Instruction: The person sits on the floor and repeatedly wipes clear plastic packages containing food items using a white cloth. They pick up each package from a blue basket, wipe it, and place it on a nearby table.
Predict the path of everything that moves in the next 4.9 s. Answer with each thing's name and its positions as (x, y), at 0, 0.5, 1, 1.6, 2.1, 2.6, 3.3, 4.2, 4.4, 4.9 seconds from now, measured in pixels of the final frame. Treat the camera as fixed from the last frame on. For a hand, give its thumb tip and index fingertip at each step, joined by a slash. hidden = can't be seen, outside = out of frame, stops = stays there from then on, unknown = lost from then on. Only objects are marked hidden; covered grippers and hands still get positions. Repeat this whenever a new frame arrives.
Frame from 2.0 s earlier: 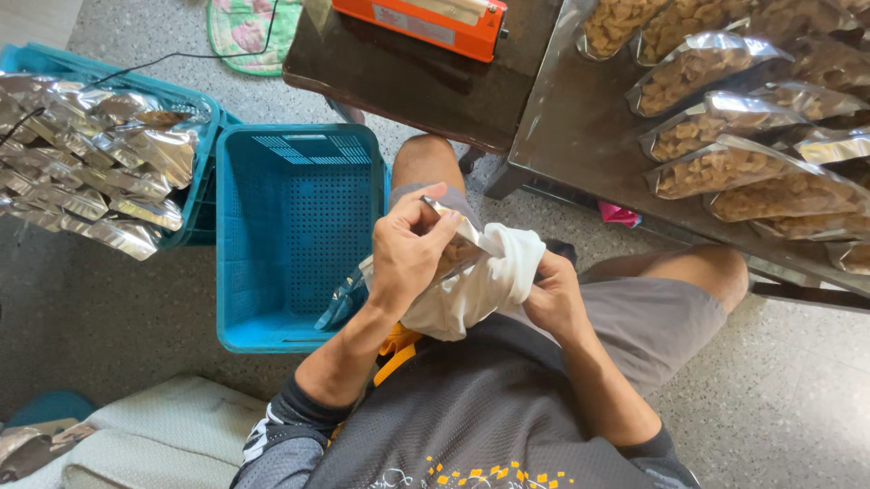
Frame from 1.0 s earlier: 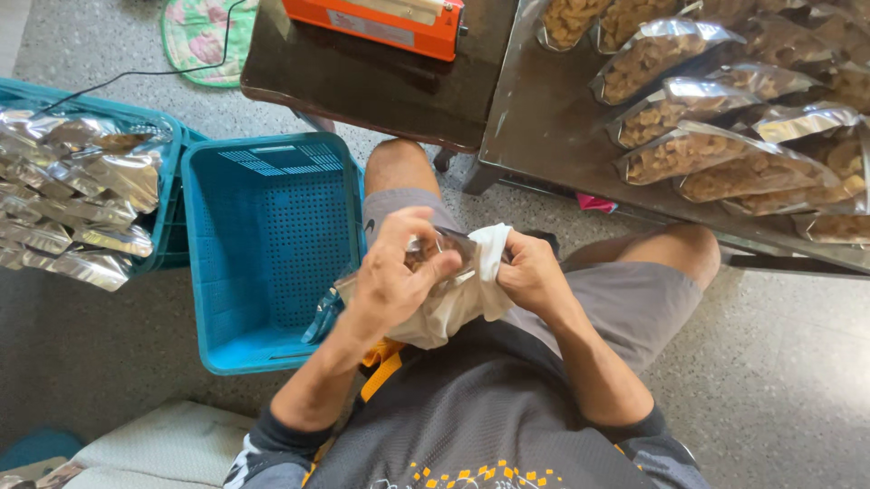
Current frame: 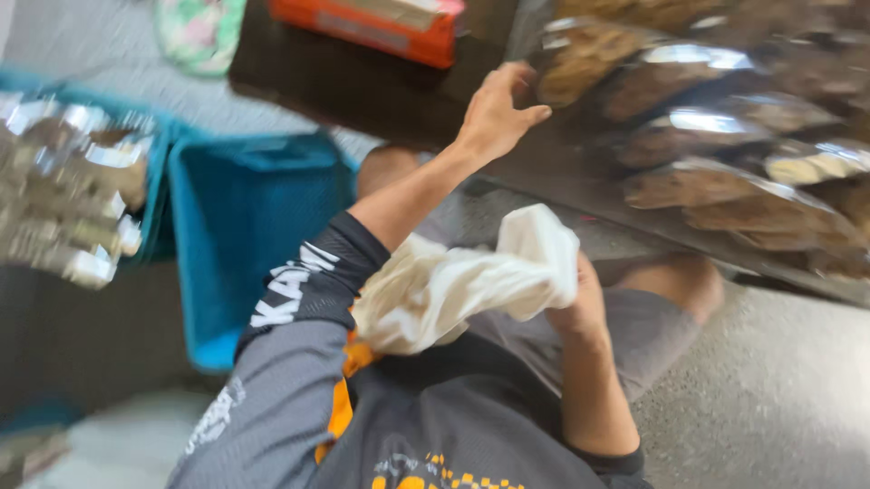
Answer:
white cloth: (469, 283) (389, 301) (382, 297) (343, 289) (396, 333) (421, 316) (447, 304) (426, 290) (425, 299) (453, 314)
clear snack pouch: (319, 298) (328, 286) (270, 283) (321, 239) (307, 310) (383, 302) (399, 294) (426, 313) (416, 323) (423, 295)
left hand: (548, 108)/(532, 68) (324, 287)/(306, 279) (263, 294)/(260, 294) (299, 328)/(299, 286) (303, 348)/(284, 227) (412, 329)/(380, 269) (409, 280)/(395, 281) (432, 305)/(426, 302) (428, 297)/(424, 298) (404, 341)/(390, 289)
right hand: (545, 264)/(543, 231) (401, 304)/(386, 247) (405, 335)/(366, 284) (338, 303)/(307, 271) (403, 336)/(391, 301) (420, 291)/(408, 269) (467, 292)/(453, 282) (469, 281)/(472, 279) (469, 292)/(457, 289) (496, 289)/(481, 275)

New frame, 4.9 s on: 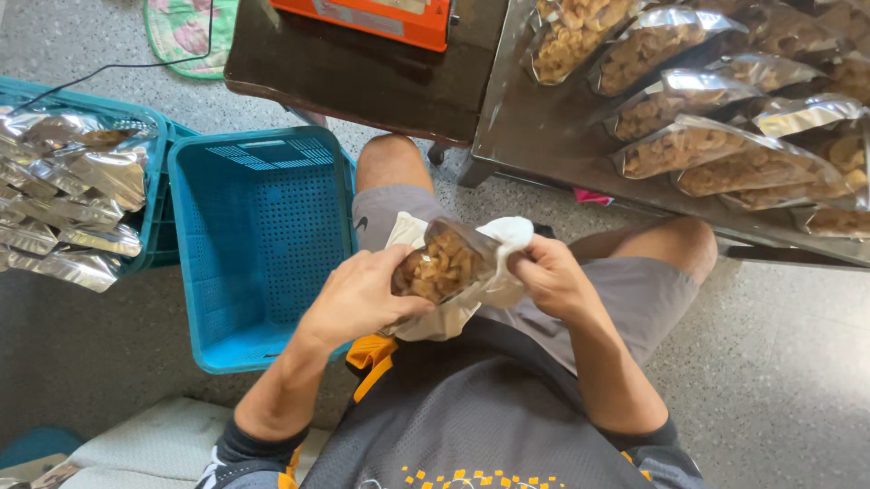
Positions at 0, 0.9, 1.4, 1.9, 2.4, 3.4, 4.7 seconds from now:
white cloth: (469, 285) (495, 272) (422, 264) (414, 261) (438, 250) (452, 273) (460, 284)
clear snack pouch: (442, 265) (607, 84) stops
clear snack pouch: hidden hidden (343, 278) (288, 231) (425, 202) (415, 249) (421, 276)
left hand: (427, 305)/(411, 259) (505, 130)/(492, 124) (335, 280)/(318, 279) (289, 265)/(284, 247) (425, 263)/(428, 223) (437, 270)/(421, 231) (429, 236)/(430, 218)
right hand: (510, 259)/(494, 247) (586, 272)/(567, 235) (456, 266)/(434, 214) (418, 299)/(402, 229) (419, 261)/(406, 224) (464, 247)/(461, 213) (466, 288)/(461, 261)

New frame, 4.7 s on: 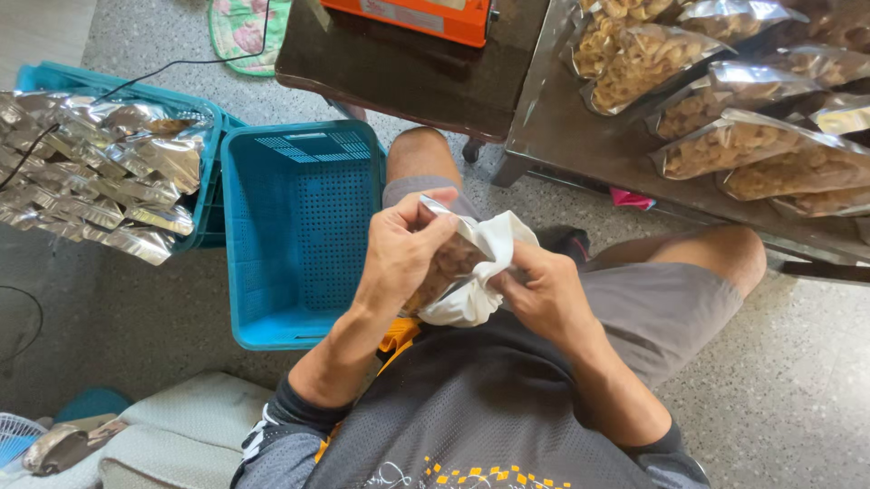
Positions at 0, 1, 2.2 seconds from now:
white cloth: (483, 269) (483, 264) (503, 284)
clear snack pouch: (446, 262) (457, 266) (628, 132)
left hand: (454, 219)/(456, 203) (491, 246)/(490, 239) (626, 158)/(600, 100)
right hand: (489, 272)/(485, 245) (511, 241)/(503, 233) (534, 280)/(528, 253)

